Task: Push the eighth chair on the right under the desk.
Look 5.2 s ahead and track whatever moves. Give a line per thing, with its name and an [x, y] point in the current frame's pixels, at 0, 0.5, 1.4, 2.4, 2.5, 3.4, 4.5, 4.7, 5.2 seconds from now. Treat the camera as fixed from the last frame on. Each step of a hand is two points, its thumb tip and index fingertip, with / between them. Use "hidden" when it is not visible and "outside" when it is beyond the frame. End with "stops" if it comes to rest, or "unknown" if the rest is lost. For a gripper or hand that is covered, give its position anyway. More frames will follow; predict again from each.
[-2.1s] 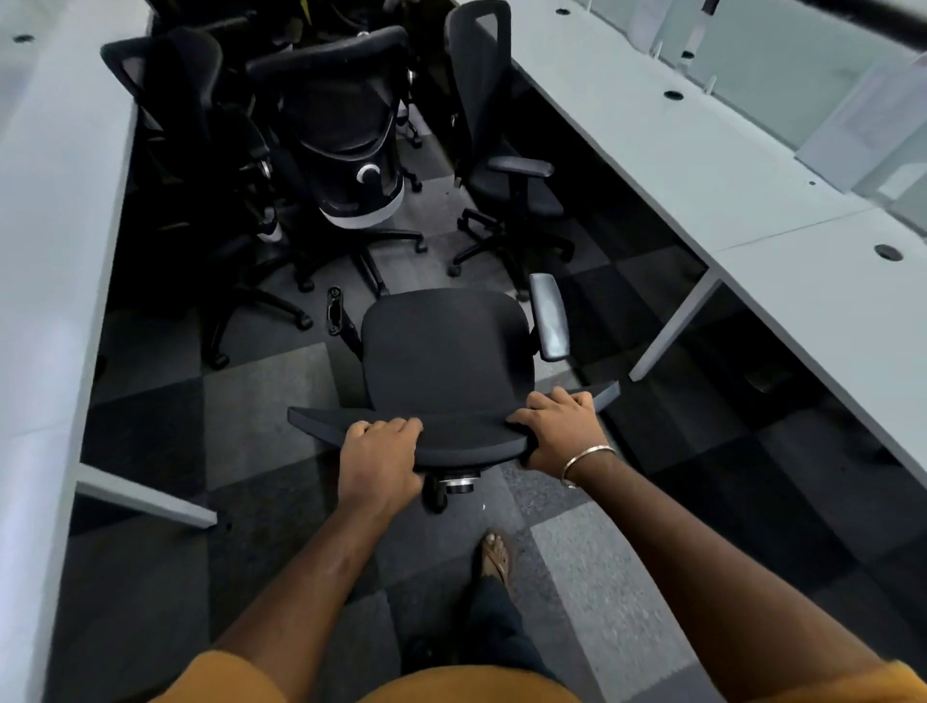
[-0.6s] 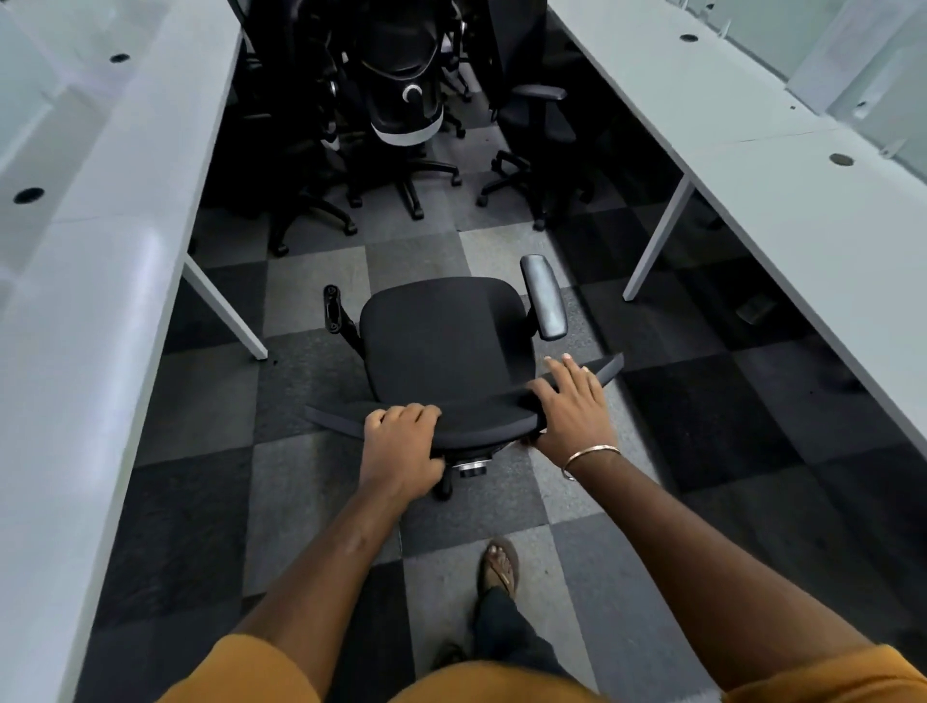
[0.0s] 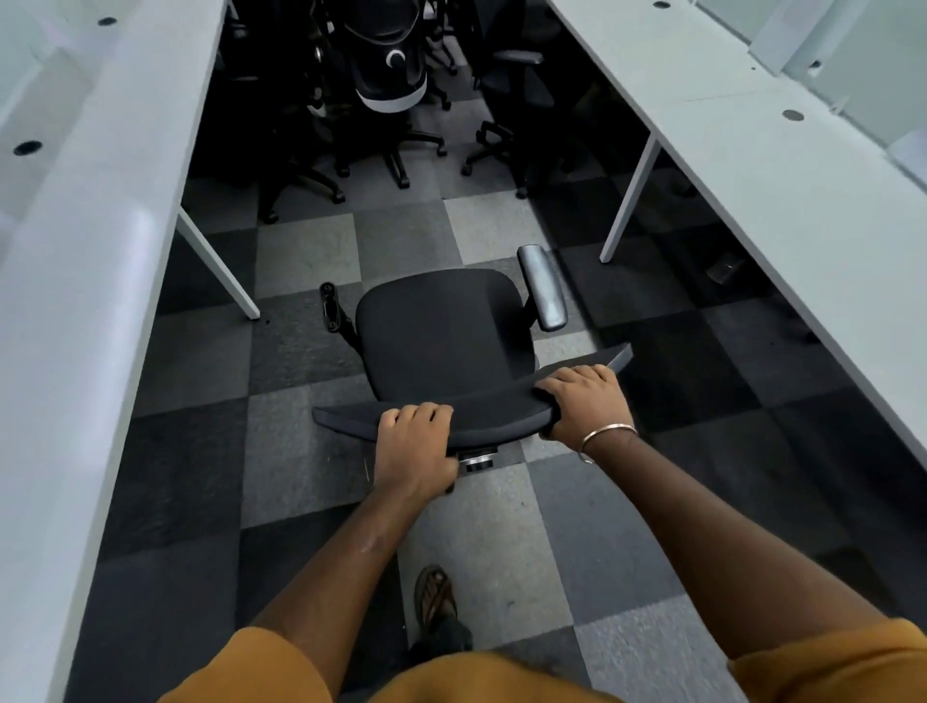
black office chair with a missing arm pad: [452, 368] [547, 505] outside outside outside outside [817, 598] [833, 585] outside
left hand: [453, 454]/[448, 414] [530, 611]/[514, 552] outside outside outside outside [659, 523]/[703, 529] [681, 507]/[725, 517] [822, 612]/[858, 622]
right hand: [542, 429]/[537, 387] [632, 566]/[625, 531] outside outside outside outside [716, 698]/[778, 701] [747, 661]/[803, 682] outside

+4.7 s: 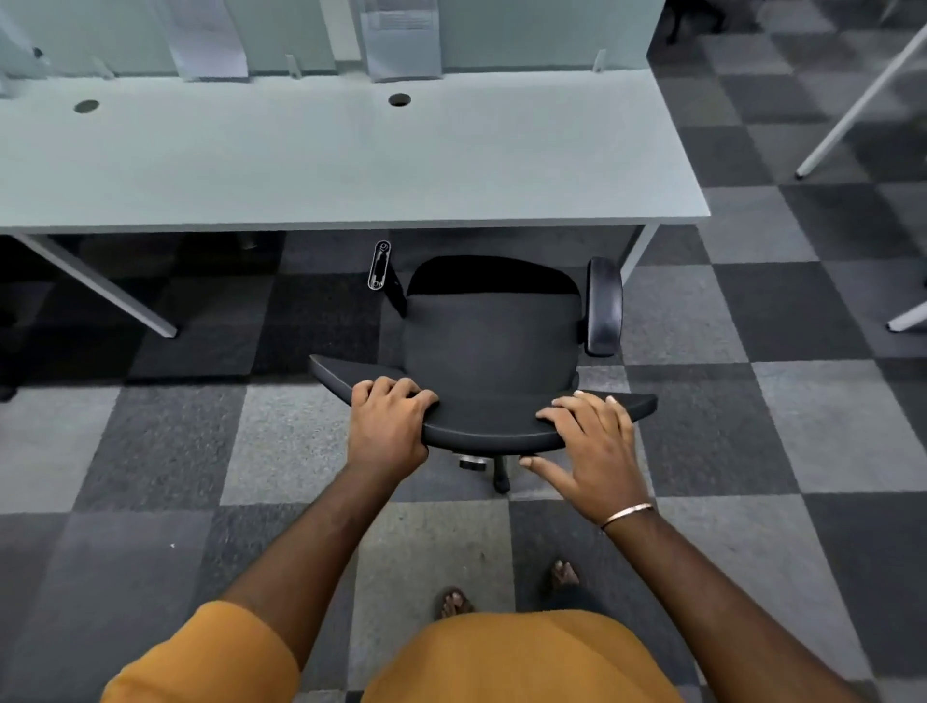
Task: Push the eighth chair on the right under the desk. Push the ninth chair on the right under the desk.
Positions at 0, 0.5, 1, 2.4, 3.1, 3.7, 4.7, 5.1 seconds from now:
black office chair with a missing arm pad: [488, 371] [523, 309] [551, 302] [595, 263] [594, 264] [564, 280] hidden hidden
left hand: [411, 443]/[429, 407] [508, 375]/[518, 353] [526, 380]/[531, 363] [561, 319]/[554, 247] [562, 336]/[552, 250] [433, 467]/[396, 397] [55, 614]/outside outside
right hand: [527, 457]/[545, 419] [610, 370]/[619, 339] [629, 372]/[633, 339] [653, 296]/[642, 246] [638, 287]/[633, 232] [505, 401]/[489, 345] [27, 528]/[34, 468] outside

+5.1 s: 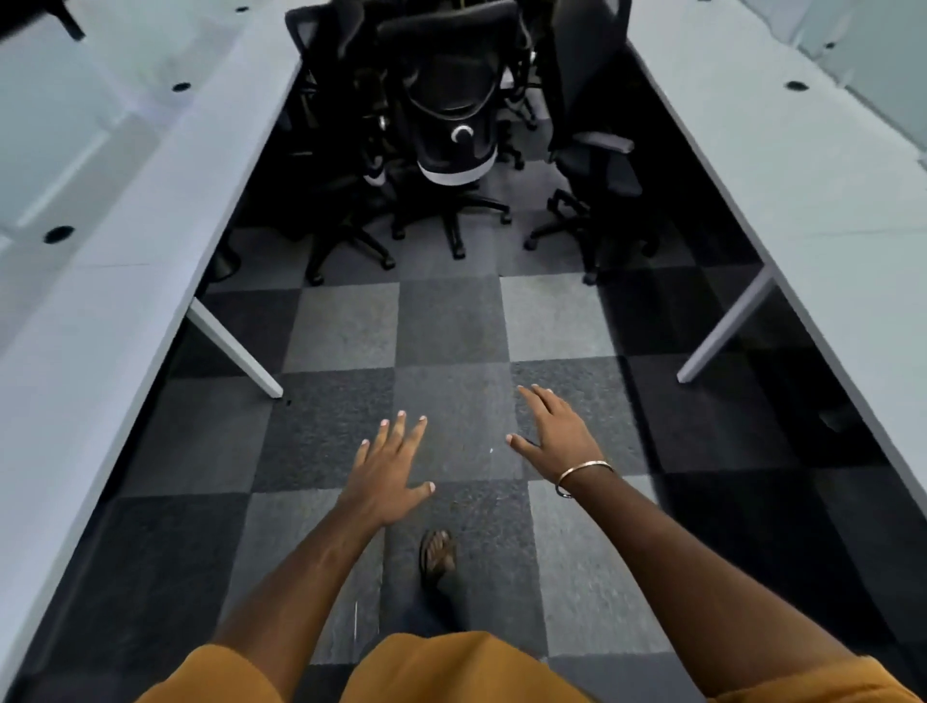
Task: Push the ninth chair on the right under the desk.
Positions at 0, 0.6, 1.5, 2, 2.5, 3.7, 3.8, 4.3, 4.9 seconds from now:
black mesh-back office chair: [333, 152] [333, 152] [333, 152] [349, 111] [357, 129] [337, 171] [340, 172] [339, 181] [358, 203]
left hand: [432, 480]/[418, 415] [357, 281]/[342, 241] [349, 125]/[338, 115] [351, 39]/[339, 45] [338, 65]/[330, 68] [324, 95]/[317, 94] [327, 96]/[324, 93] [320, 110]/[322, 105] [322, 143]/[326, 134]
right hand: [509, 436]/[524, 387] [426, 254]/[430, 222] [390, 109]/[391, 94] [361, 56]/[362, 41] [369, 48]/[368, 32] [360, 81]/[354, 61] [357, 84]/[353, 63] [364, 97]/[359, 86] [383, 128]/[374, 121]

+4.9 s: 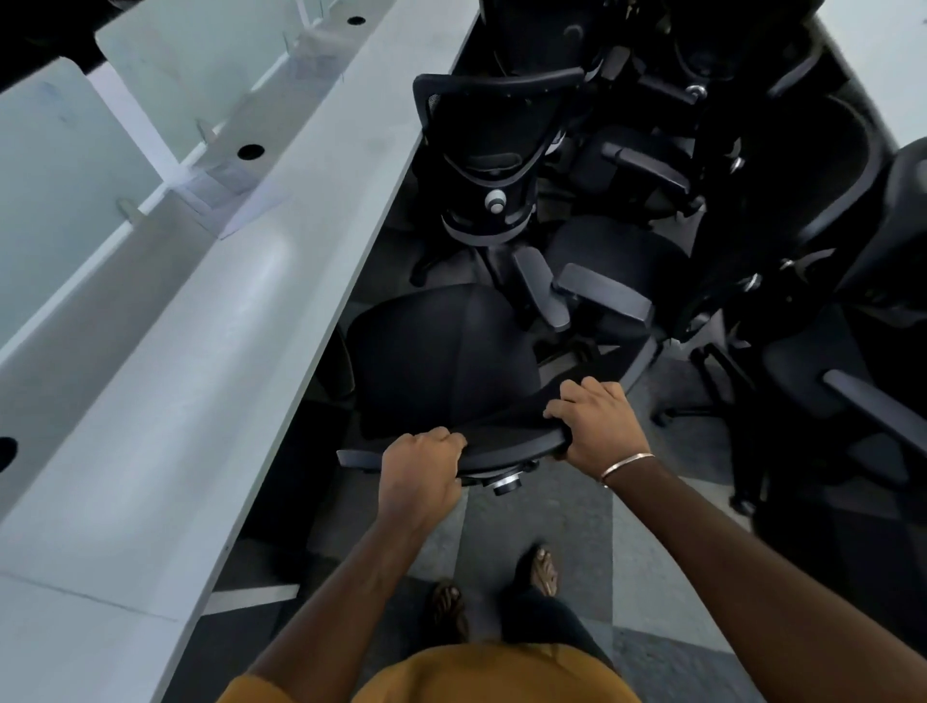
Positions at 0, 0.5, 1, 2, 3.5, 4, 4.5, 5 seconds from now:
black mesh-back office chair: [461, 391] [506, 431] [543, 529] outside hidden hidden hidden hidden
left hand: [453, 479]/[462, 450] [475, 496]/[484, 470] [521, 627]/[522, 584] outside unknown
right hand: [568, 445]/[553, 424] [583, 480]/[566, 442] [638, 562]/[612, 525] outside unknown

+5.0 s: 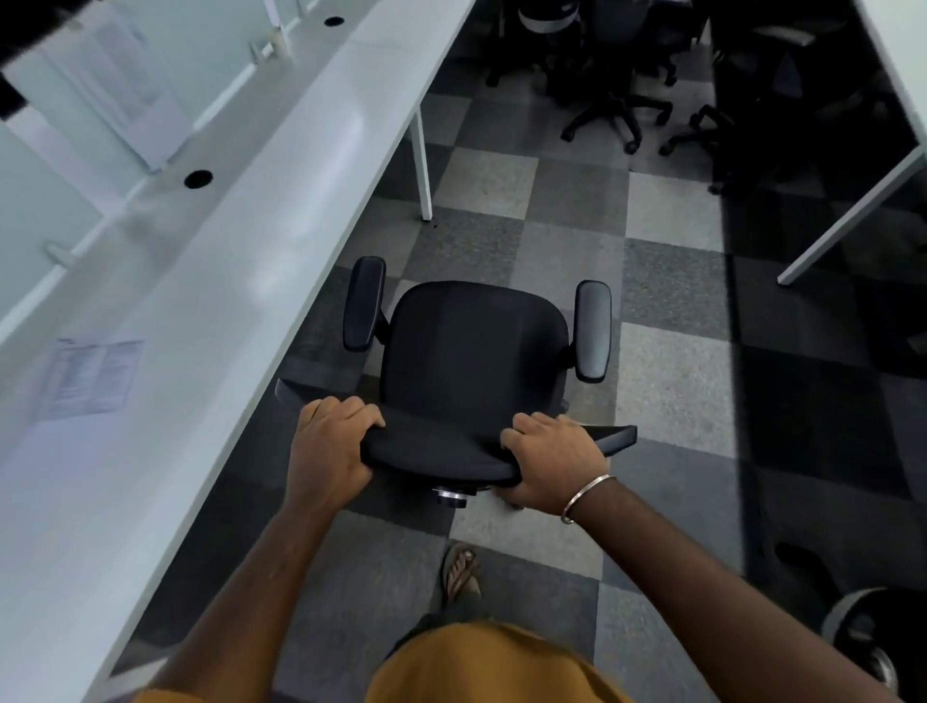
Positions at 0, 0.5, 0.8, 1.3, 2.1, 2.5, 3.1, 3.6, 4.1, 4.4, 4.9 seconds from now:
black mesh-back office chair: [466, 391] [449, 526] [405, 628] outside [329, 646] [282, 601] [239, 543] [261, 533] [212, 528] [226, 545] [261, 528]
left hand: [355, 468]/[378, 434] [302, 632]/[319, 598] outside outside outside outside [261, 626]/[236, 627] [272, 656]/[248, 651] [228, 613]/[198, 613] [244, 631]/[213, 615] [306, 561]/[301, 528]
right hand: [493, 487]/[510, 452] [449, 676]/[484, 597] outside outside [413, 538]/[438, 546] [348, 465]/[365, 480] [289, 381]/[319, 396] [306, 447]/[338, 456] [267, 396]/[291, 408] [303, 399]/[310, 420] [379, 446]/[365, 408]

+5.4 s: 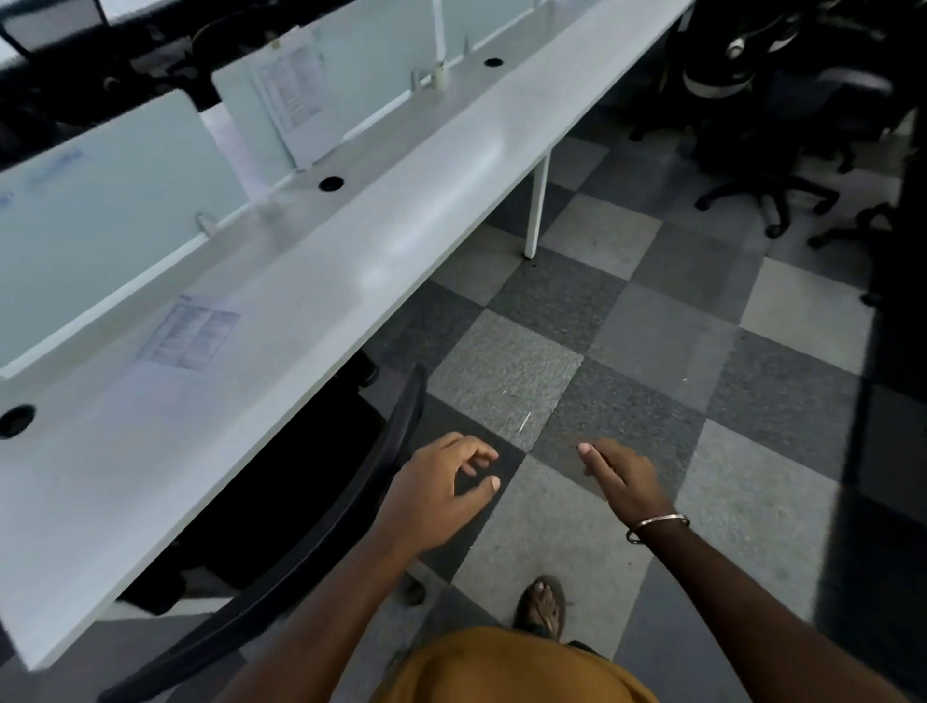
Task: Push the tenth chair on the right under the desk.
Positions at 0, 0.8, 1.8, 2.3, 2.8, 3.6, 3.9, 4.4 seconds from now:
black mesh-back office chair: [804, 109] [804, 109] [804, 109] [804, 109] [804, 109] [857, 104] [853, 105] [836, 102]
left hand: [496, 481]/[495, 462] [576, 296]/[573, 292] [698, 137]/[696, 137] [717, 95]/[718, 94] [768, 44]/[764, 46] [885, 10]/[886, 11] [865, 20]/[867, 20] outside
right hand: [587, 440]/[587, 467] [652, 314]/[653, 323] [765, 166]/[762, 172] [789, 109]/[785, 114] [832, 61]/[828, 66] outside outside outside

